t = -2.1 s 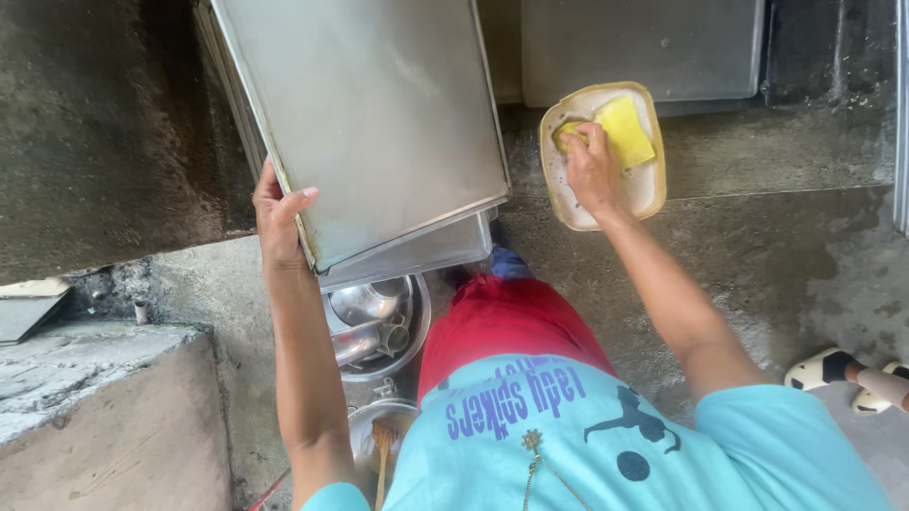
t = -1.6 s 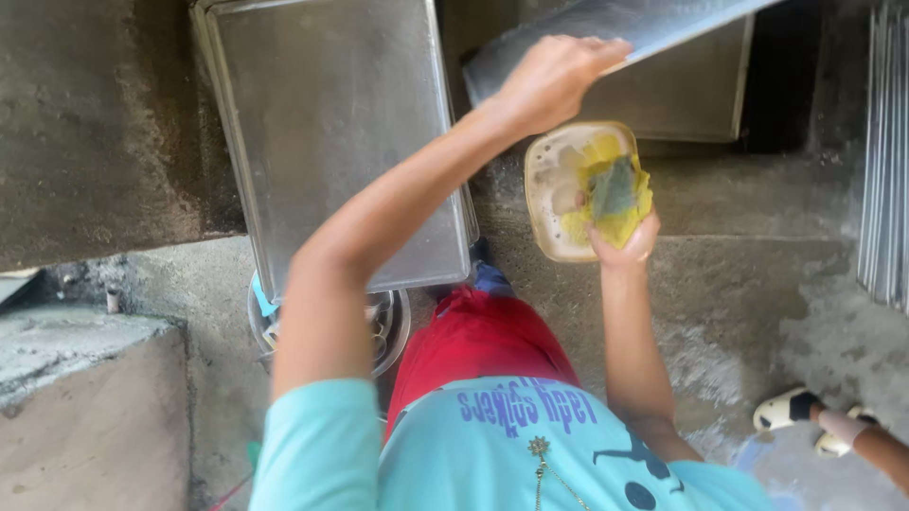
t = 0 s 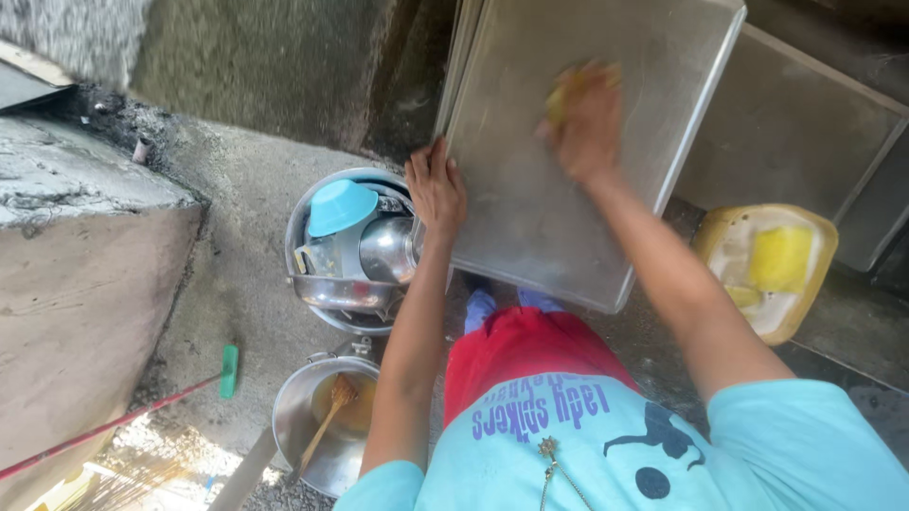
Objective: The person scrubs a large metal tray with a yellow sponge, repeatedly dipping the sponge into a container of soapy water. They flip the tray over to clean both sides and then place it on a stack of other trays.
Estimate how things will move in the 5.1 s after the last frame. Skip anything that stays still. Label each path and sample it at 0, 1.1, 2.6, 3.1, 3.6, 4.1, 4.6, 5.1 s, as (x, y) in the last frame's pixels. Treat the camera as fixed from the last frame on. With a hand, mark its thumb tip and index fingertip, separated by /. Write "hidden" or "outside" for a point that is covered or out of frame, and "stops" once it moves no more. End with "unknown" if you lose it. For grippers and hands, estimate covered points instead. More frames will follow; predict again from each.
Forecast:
large metal tray: (582, 142) (571, 197) (585, 114) (596, 108) (592, 115) (573, 158) (793, 241) (827, 176)
worn yellow scouring pad: (575, 94) (656, 251) outside (501, 223) (600, 228) (706, 233) (758, 248) (758, 248)
left hand: (451, 162)/(441, 137) (452, 139)/(455, 122) (469, 174)/(449, 149) (458, 163)/(444, 144) (480, 175)/(457, 150) (488, 181)/(472, 154) (690, 226)/(769, 203) (738, 169)/(793, 163)
right hand: (526, 123)/(539, 81) (667, 251)/(678, 230) outside (510, 240)/(495, 214) unknown

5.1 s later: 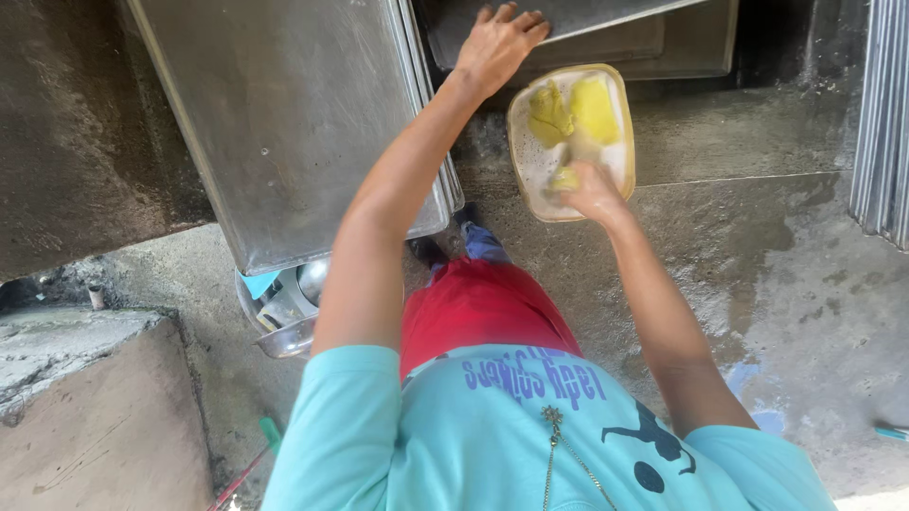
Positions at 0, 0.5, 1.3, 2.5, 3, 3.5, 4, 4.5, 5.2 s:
large metal tray: (582, 14) outside stops
large metal tray: (291, 114) (291, 114) (291, 114) (327, 88) (330, 106) (380, 137) (344, 112) (348, 85) (295, 155)
worn yellow scouring pad: (565, 179) (554, 146) (566, 155) hidden (233, 153) (303, 216) (431, 116) (193, 25) (213, 185)
left hand: (512, 53)/(549, 19) (240, 145)/(212, 112) (415, 164)/(378, 120) (273, 183)/(217, 181) (236, 182)/(217, 174) (264, 181)/(256, 171) (252, 198)/(226, 174) (252, 198)/(230, 176) (223, 216)/(241, 187)
right hand: (557, 200)/(560, 171) (573, 146)/(553, 137) (580, 136)/(567, 131) unknown

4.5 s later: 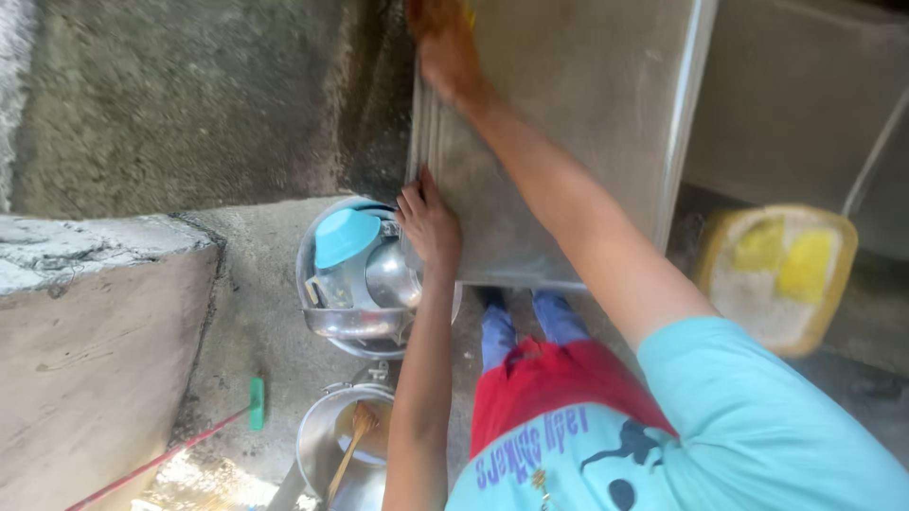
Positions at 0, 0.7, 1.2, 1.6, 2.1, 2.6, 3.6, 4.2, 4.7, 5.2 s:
large metal tray: (568, 128) (560, 191) (567, 149) (578, 151) (595, 122) (596, 138) (556, 154) (520, 129) (426, 112) (695, 63)
worn yellow scouring pad: (457, 17) (548, 212) (651, 207) (550, 101) (504, 114) (495, 40) hidden (685, 260) (778, 272) (793, 339)
left hand: (430, 196)/(422, 168) (508, 247)/(527, 222) (469, 188)/(449, 166) (471, 193)/(448, 167) (481, 187)/(447, 162) (489, 184)/(446, 158) (455, 157)/(458, 122) (550, 320)/(579, 260) (444, 331)/(411, 303) (742, 112)/(756, 80)
right hand: (415, 43)/(397, 8) (512, 256)/(553, 175) (604, 208)/(637, 181) (536, 97)/(539, 73) (498, 106)/(499, 92) (485, 68)/(471, 50) (634, 82)/(640, 46) (682, 261)/(690, 227) (769, 270)/(778, 244) (813, 317)/(830, 295)

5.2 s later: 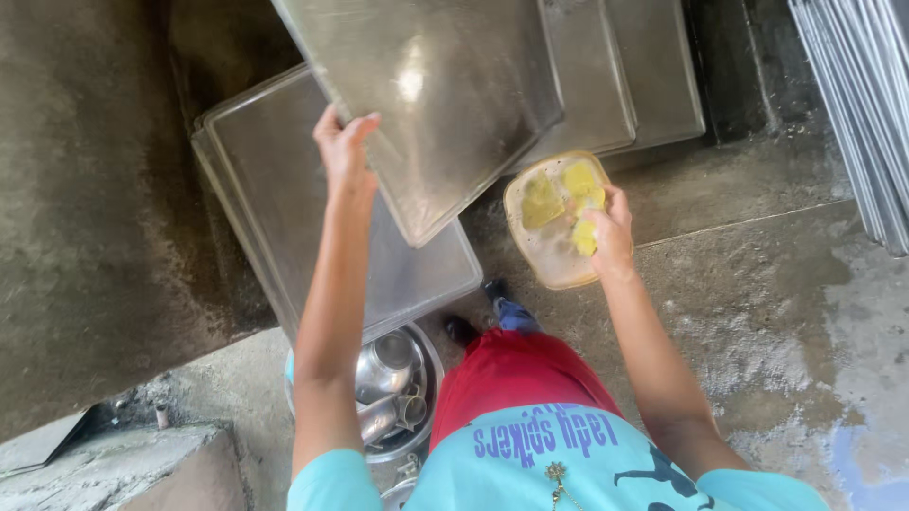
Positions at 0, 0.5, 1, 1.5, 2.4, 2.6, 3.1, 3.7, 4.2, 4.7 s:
large metal tray: (433, 85) (593, 51) stops
large metal tray: (305, 199) (305, 199) (286, 159) (266, 165) (375, 226) (394, 217) (276, 302) (353, 183) (333, 151) (371, 153)
worn yellow scouring pad: (587, 231) (452, 179) (306, 232) (361, 224) (476, 206) (505, 204) (341, 244) (337, 221) (333, 176) (386, 160)
left hand: (375, 119)/(366, 99) (322, 204)/(307, 181) (305, 250)/(276, 245) (306, 242)/(266, 245) (311, 248)/(291, 226) (349, 243)/(332, 229) (258, 324)/(241, 270) (325, 259)/(296, 251) (312, 254)/(286, 249) (323, 244)/(302, 237)
right hand: (581, 208)/(590, 184) (469, 198)/(455, 181) (329, 224)/(311, 209) unknown

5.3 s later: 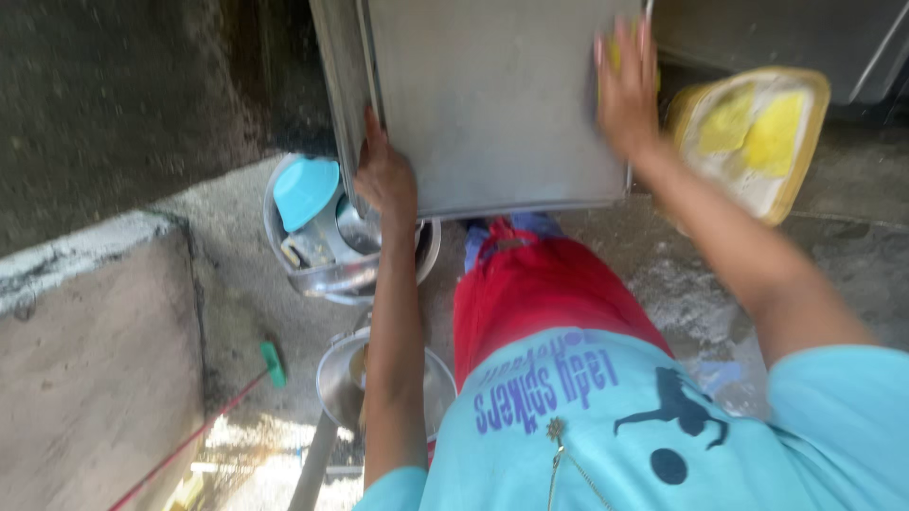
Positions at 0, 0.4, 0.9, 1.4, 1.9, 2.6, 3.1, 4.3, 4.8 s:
large metal tray: (504, 99) (485, 56) (487, 43) outside outside stops
large metal tray: (477, 31) (477, 31) (477, 31) (477, 31) (477, 31) (477, 31) (473, 10) (484, 106) (596, 96)
worn yellow scouring pad: (616, 54) (456, 120) (738, 211) stops
rectangular yellow and green sponge: (775, 133) (775, 133) (775, 133) (764, 153) (753, 174) (350, 43) hidden (595, 101) (823, 6)
left hand: (380, 139)/(367, 112) (371, 135)/(359, 115) (429, 176)/(428, 138) (772, 85)/(890, 52) (639, 85)/(673, 31) (364, 113)/(322, 99) (385, 102)/(323, 90) (350, 100)/(341, 109) (451, 97)/(436, 73)
right hand: (611, 89)/(605, 55) (416, 139)/(400, 112) (735, 161)/(745, 131) (714, 166)/(754, 112) (771, 167)/(763, 148) (393, 58)/(375, 17) unknown

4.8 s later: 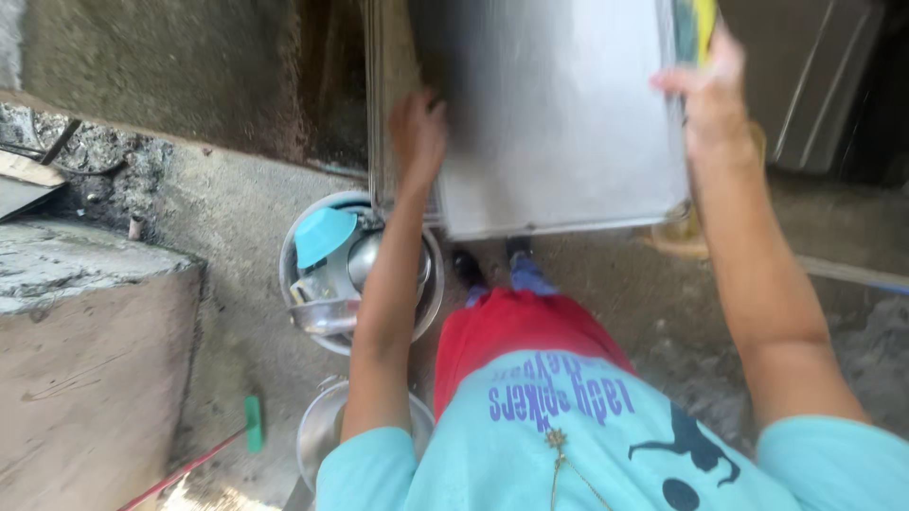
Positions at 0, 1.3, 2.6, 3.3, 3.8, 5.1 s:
large metal tray: (554, 106) (508, 58) (509, 118) (546, 69) (684, 64) outside
rectangular yellow and green sponge: (695, 28) outside (455, 33) (584, 174) (710, 167) outside
left hand: (443, 103)/(433, 85) (428, 115)/(388, 101) (400, 130)/(392, 101) (508, 185)/(524, 164) (517, 56)/(494, 19) (417, 101)/(370, 89)
right hand: (645, 86)/(652, 51) (402, 10)/(399, 1) (467, 58)/(459, 26) (602, 148)/(574, 154) (727, 130)/(727, 130) outside

